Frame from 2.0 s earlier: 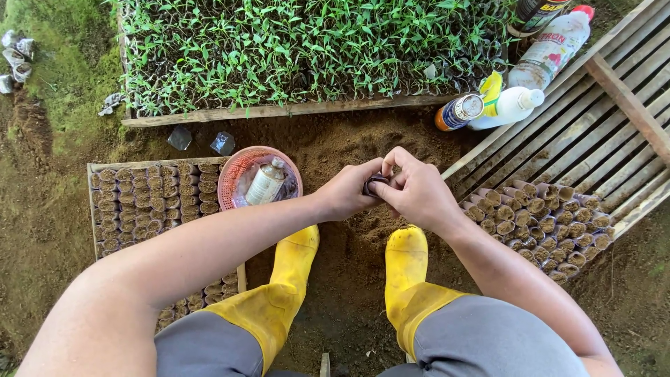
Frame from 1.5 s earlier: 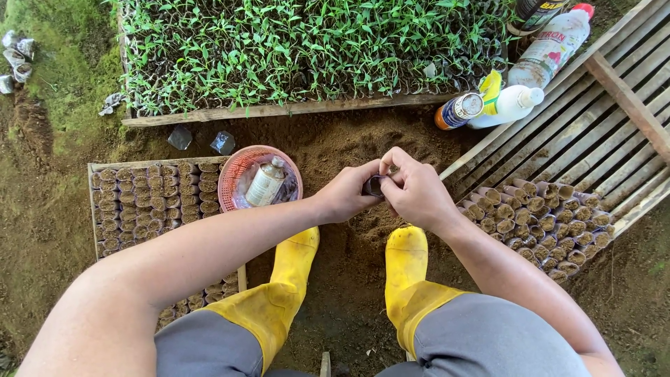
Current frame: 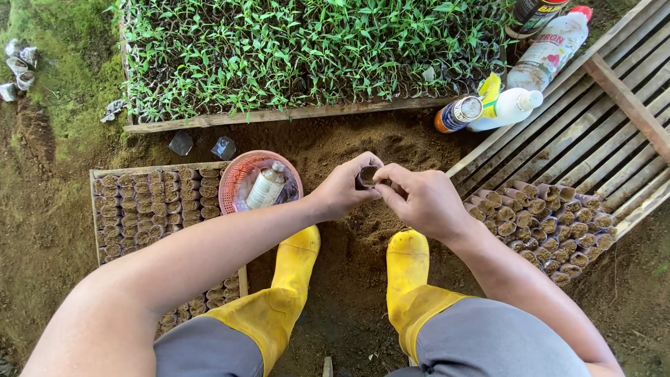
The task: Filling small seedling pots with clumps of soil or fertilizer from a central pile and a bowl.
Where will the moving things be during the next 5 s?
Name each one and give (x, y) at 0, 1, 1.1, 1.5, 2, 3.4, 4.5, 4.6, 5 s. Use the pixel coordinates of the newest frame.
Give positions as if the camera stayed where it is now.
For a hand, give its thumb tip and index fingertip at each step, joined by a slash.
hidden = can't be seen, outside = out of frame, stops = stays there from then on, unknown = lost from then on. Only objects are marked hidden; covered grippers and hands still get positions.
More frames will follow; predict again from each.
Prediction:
small purple plastic seedling pot: (366, 178) (357, 183) (358, 183) (359, 183) (358, 180) (362, 182) (371, 192) (372, 190) (374, 183)
left hand: (383, 191)/(385, 172) (370, 194)/(371, 179) (371, 193)/(373, 179) (376, 196)/(375, 179) (366, 199)/(370, 176) (379, 195)/(390, 176) (387, 206)/(390, 185) (391, 207)/(388, 177) (390, 192)/(387, 175)
right hand: (383, 186)/(375, 180) (385, 227)/(388, 212) (392, 228)/(387, 210) (378, 231)/(378, 209) (391, 188)/(383, 181) (371, 188)/(367, 183) (372, 188)/(378, 153) (374, 192)/(381, 158) (376, 183)/(382, 162)

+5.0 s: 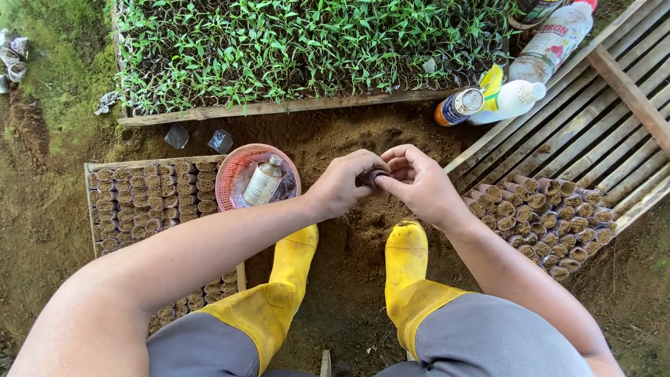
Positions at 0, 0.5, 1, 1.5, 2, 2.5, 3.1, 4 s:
right hand: (376, 179)/(382, 157) (380, 177)/(386, 155) (377, 178)/(384, 157) (378, 180)/(386, 159) (375, 179)/(384, 157) (397, 166)/(393, 153) (387, 170)/(388, 160) (364, 233)/(361, 204)

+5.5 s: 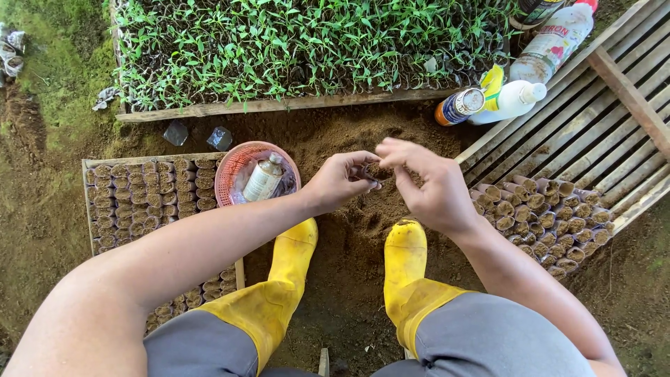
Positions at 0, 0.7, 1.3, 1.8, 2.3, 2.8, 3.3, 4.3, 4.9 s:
left hand: (370, 185)/(381, 164) (382, 187)/(390, 168) (384, 189)/(391, 169) (382, 194)/(383, 166) (389, 193)/(391, 171) (388, 192)/(389, 168) (392, 191)/(392, 168) (371, 186)/(378, 166) (384, 189)/(390, 167)
right hand: (397, 166)/(376, 166) (385, 163)/(382, 145) (381, 173)/(381, 149) (390, 172)/(389, 153) (378, 179)/(381, 156) (379, 175)/(383, 155) (382, 175)/(385, 153) (392, 178)/(385, 168) (383, 166)/(378, 154)

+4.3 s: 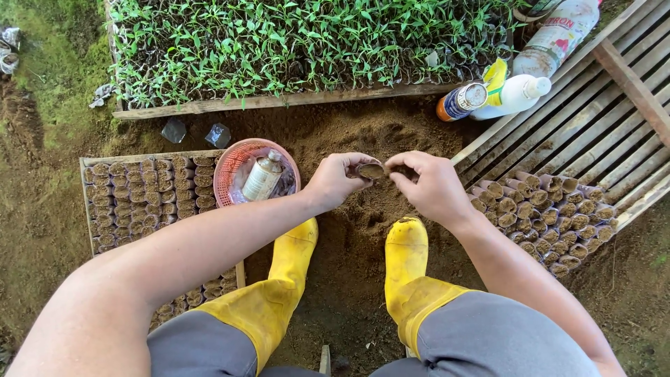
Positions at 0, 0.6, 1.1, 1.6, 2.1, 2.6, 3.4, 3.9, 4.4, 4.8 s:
left hand: (371, 183)/(378, 163) (385, 187)/(391, 164) (383, 183)/(392, 165) (385, 186)/(397, 169) (385, 186)/(394, 166) (383, 185)/(389, 167) (383, 184)/(382, 161) (382, 184)/(382, 162) (380, 185)/(384, 162) (387, 185)/(386, 165)
right hand: (393, 175)/(386, 165) (384, 164)/(379, 151) (374, 173)/(370, 153) (375, 169)/(370, 152) (373, 178)/(372, 154) (385, 173)/(385, 155) (400, 154)/(393, 149) (389, 213)/(382, 211) (419, 164)/(411, 161) (383, 172)/(388, 144)

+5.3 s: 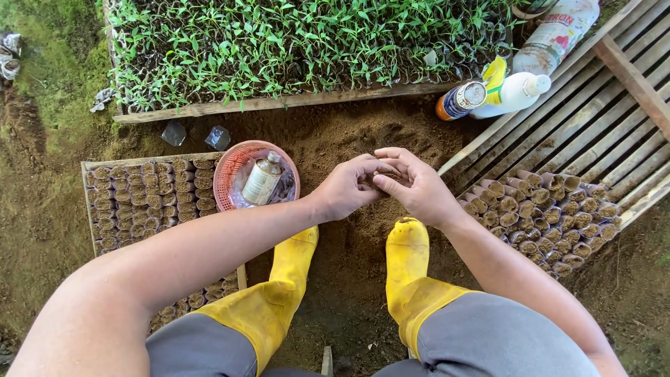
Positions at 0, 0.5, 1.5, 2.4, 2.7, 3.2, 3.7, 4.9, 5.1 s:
small purple plastic seedling pot: (373, 181) (376, 179) (379, 177) (382, 176) (382, 175) (383, 167) (399, 168) (482, 171) (505, 170)
left hand: (388, 191)/(396, 169) (384, 191)/(389, 171) (383, 188)/(388, 168) (379, 175)/(388, 167) (380, 172)/(387, 165) (387, 159)/(393, 155) (408, 167)/(412, 156) (483, 165)/(479, 159) (496, 147)/(493, 148)
right hand: (376, 177)/(374, 151) (388, 172)/(381, 158) (400, 170)/(393, 155) (390, 178)/(387, 157) (385, 179)/(382, 156) (398, 176)/(406, 149) (407, 177)/(408, 159) (498, 173)/(495, 170) (528, 173)/(525, 169)

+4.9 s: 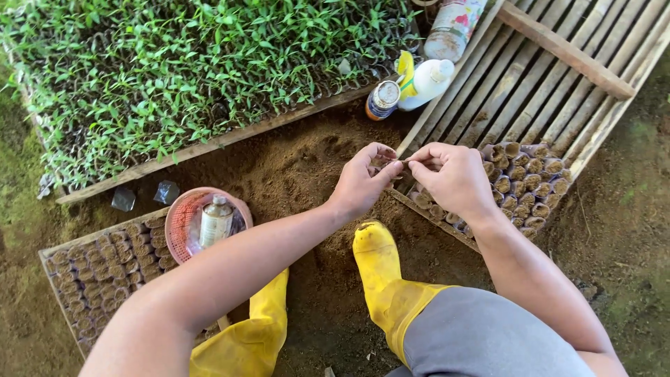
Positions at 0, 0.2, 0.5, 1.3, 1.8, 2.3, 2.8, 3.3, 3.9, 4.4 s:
small purple plastic seedling pot: (399, 169) (425, 160) (451, 158) (451, 163) (448, 162) (450, 163) (450, 163) hidden hidden hidden
left hand: (399, 163)/(396, 157) (410, 141)/(412, 141) (425, 142)/(432, 141) (444, 148)/(446, 152) (446, 147)/(447, 151) (446, 149)/(446, 156) (448, 154)/(445, 156) (414, 167)/(419, 162) (240, 213)/(241, 210) (193, 232)/(198, 223)
right hand: (411, 168)/(408, 166) (444, 159)/(441, 155) (462, 158)/(459, 157) (457, 163)/(449, 161) (451, 162)/(446, 156) (453, 160)/(443, 159) (455, 166)/(444, 159) (430, 152)/(430, 156) (277, 215)/(267, 211) (229, 244)/(233, 248)

